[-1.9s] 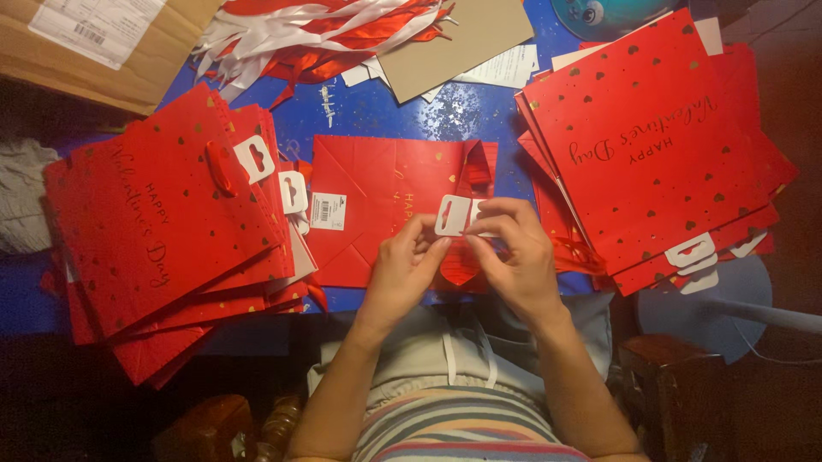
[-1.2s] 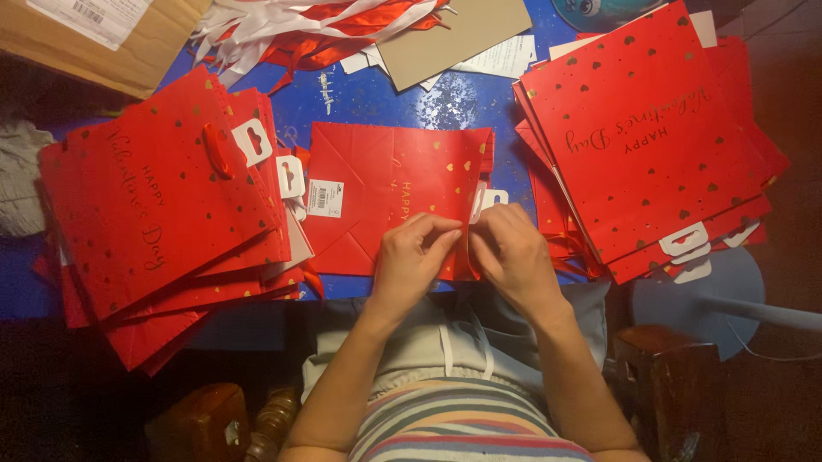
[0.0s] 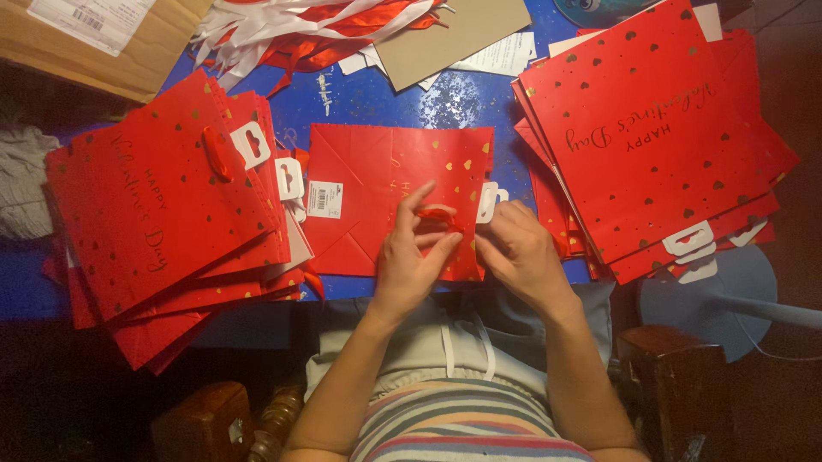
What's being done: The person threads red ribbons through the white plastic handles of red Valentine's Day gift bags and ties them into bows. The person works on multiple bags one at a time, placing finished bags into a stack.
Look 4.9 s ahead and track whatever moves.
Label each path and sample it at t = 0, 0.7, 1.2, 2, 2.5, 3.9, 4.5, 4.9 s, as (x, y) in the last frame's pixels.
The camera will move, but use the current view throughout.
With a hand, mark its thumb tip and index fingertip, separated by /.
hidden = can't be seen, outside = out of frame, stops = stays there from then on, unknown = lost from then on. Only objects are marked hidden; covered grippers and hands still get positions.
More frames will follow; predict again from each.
red satin ribbon: (439, 218) (418, 203) (397, 204) (381, 206) (340, 209) (434, 248) (429, 256) (426, 254)
left hand: (454, 236)/(432, 186) (453, 229)/(444, 201) (453, 232)/(447, 208) (447, 228)/(434, 200) (322, 215)/(295, 183) (452, 190)/(446, 193) (435, 181)/(433, 193) (442, 176)/(421, 193)
right hand: (476, 239)/(474, 223) (475, 236)/(474, 228) (474, 238)/(472, 224) (469, 238)/(476, 218) (471, 230)/(472, 210) (470, 214)/(479, 163) (471, 186)/(447, 173) (446, 189)/(442, 180)

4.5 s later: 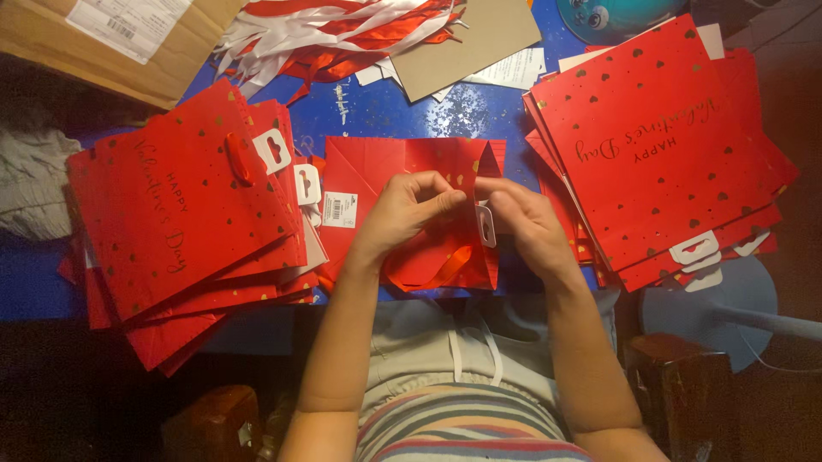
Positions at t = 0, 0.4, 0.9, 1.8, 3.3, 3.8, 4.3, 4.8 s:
red satin ribbon: (450, 266) (445, 265) (449, 249) (478, 209) (518, 198) (513, 196) (513, 192) (581, 173)
left hand: (457, 194)/(454, 206) (464, 190)/(443, 206) (460, 188)/(433, 205) (468, 190)/(442, 205) (463, 187)/(466, 193) (481, 197)/(460, 182) (463, 188)/(441, 181) (458, 194)/(440, 190)
right hand: (491, 200)/(468, 187) (467, 203)/(463, 194) (503, 185)/(495, 173) (476, 198)/(476, 191) (507, 184)/(507, 183) (517, 188)/(520, 188) (511, 189)/(515, 188) (679, 190)/(659, 188)

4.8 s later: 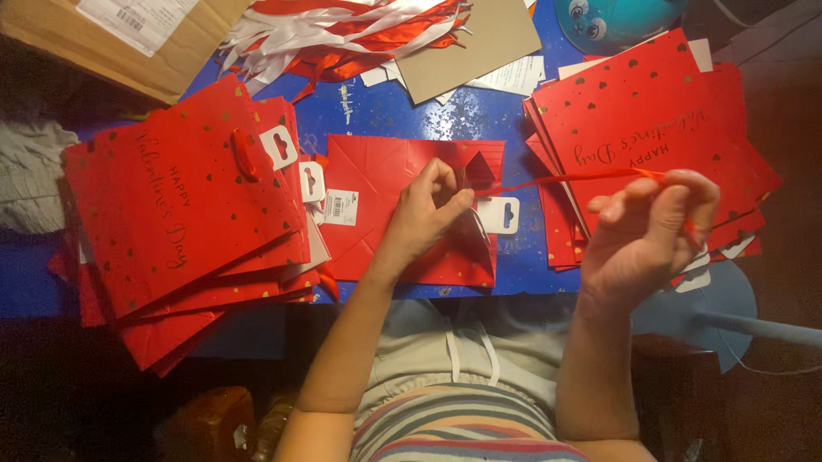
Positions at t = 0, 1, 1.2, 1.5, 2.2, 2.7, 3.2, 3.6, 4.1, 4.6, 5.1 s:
red Valentine's gift bag: (411, 210) (422, 218) (439, 213) (486, 91) (190, 217) stops
red satin ribbon: (584, 176) (458, 194) (532, 165) (451, 173) (263, 189) stops
red Valentine's gift bag: (645, 151) (645, 151) (645, 151) (645, 151) (645, 151) (645, 151) (645, 151) (645, 151) (645, 151) (633, 154) (453, 159)
red satin ribbon: hidden hidden hidden hidden hidden (335, 66) (398, 158) (468, 239) (566, 246) (714, 319) (617, 253)
left hand: (468, 194)/(450, 190) (454, 197)/(440, 182) (512, 195)/(500, 175) (527, 259)/(517, 259) (488, 255)/(479, 244) (441, 99)/(383, 49) (476, 199)/(460, 161) (456, 188)/(453, 161) (556, 203)/(569, 175) (686, 266)/(701, 227) (506, 245)/(518, 214)
right hand: (680, 190)/(662, 188) (531, 259)/(571, 194) (504, 259)/(536, 185) (567, 207)/(648, 142) (417, 208)/(412, 175) (478, 200)/(475, 181) (494, 196)/(490, 178) (491, 194)/(498, 171) (620, 245)/(620, 234) outside (619, 259)/(625, 241)

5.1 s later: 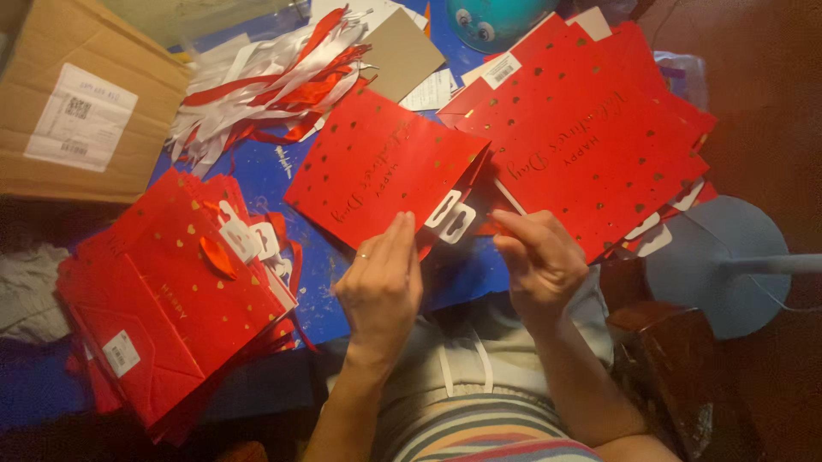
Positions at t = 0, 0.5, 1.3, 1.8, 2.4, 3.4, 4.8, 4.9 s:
red Valentine's gift bag: (388, 177) (368, 177) (371, 176) (372, 178) (377, 175) stops
red satin ribbon: (495, 228) (493, 230) (494, 229) (391, 218) (375, 211) (351, 219) (341, 187) (339, 187)
left hand: (407, 245)/(404, 217) (395, 223)/(398, 220) (395, 221)/(403, 215) (379, 207)/(381, 203) (363, 202)/(368, 201) (379, 210)/(387, 209) (366, 205)/(360, 180) (363, 205)/(357, 181)
right hand: (497, 233)/(500, 216) (418, 218)/(417, 212) (415, 218)/(419, 215) (417, 224)/(423, 218) (422, 231)/(421, 220) (421, 233)/(419, 218) stops

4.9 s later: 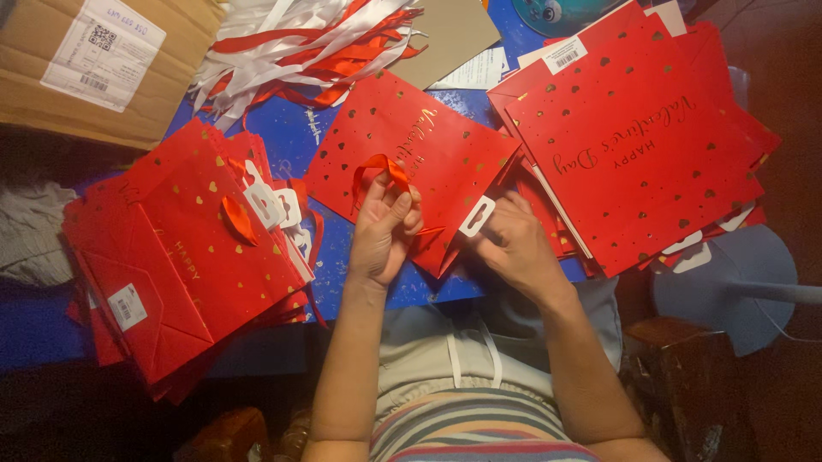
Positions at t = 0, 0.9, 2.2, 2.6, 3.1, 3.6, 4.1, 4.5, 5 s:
red Valentine's gift bag: (411, 167) (407, 167) (414, 182) (416, 182) (416, 186) (411, 189) stops
red satin ribbon: (383, 173) (396, 223) (443, 217) (448, 217) (450, 216) (453, 219) (462, 214) stops
left hand: (406, 195)/(402, 168) (359, 234)/(377, 230) (452, 198)/(440, 200) (450, 198)/(438, 190) (459, 191)/(443, 189) (459, 199)/(447, 195) (455, 208)/(452, 198) stops
right hand: (468, 236)/(459, 218) (458, 226)/(470, 213) (476, 229)/(484, 191) (475, 230)/(486, 198) (477, 241)/(482, 204) (486, 219)/(484, 204) (505, 197)/(508, 194) (486, 215)/(486, 199) (484, 214)/(484, 195)

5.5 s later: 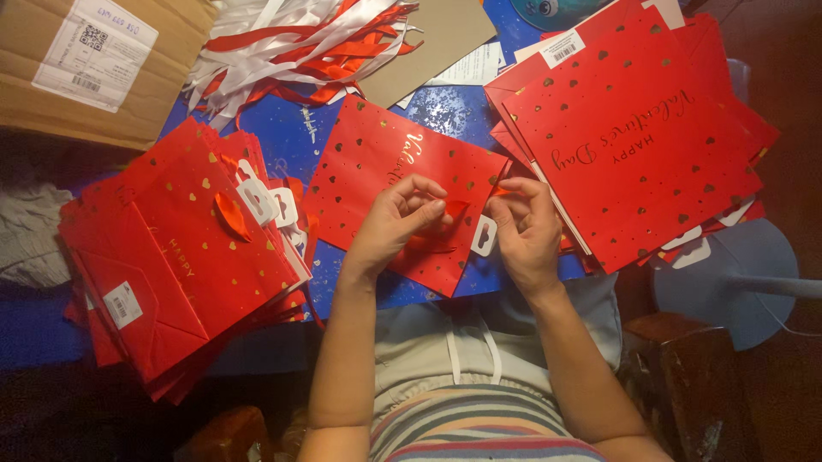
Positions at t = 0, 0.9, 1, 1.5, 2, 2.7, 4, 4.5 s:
red Valentine's gift bag: (405, 194) (411, 195) (419, 194) (421, 194) (419, 193) (418, 192) (400, 189) (398, 239)
red satin ribbon: (452, 212) (433, 215) (444, 215) (451, 221) (460, 215) (459, 218) (474, 223) (400, 259)
left hand: (440, 204)/(441, 196) (406, 185)/(412, 178) (420, 193)/(425, 187) (436, 198)/(442, 194) (448, 212)/(451, 198) (449, 213)/(452, 199) (455, 251)/(448, 207) (392, 309)/(396, 275)
right hand: (493, 201)/(502, 181) (482, 212)/(491, 202) (496, 204)/(501, 197) (499, 206)/(498, 196) (498, 208)/(501, 200) (494, 208)/(499, 201) (505, 267)/(498, 253) (425, 306)/(427, 298)

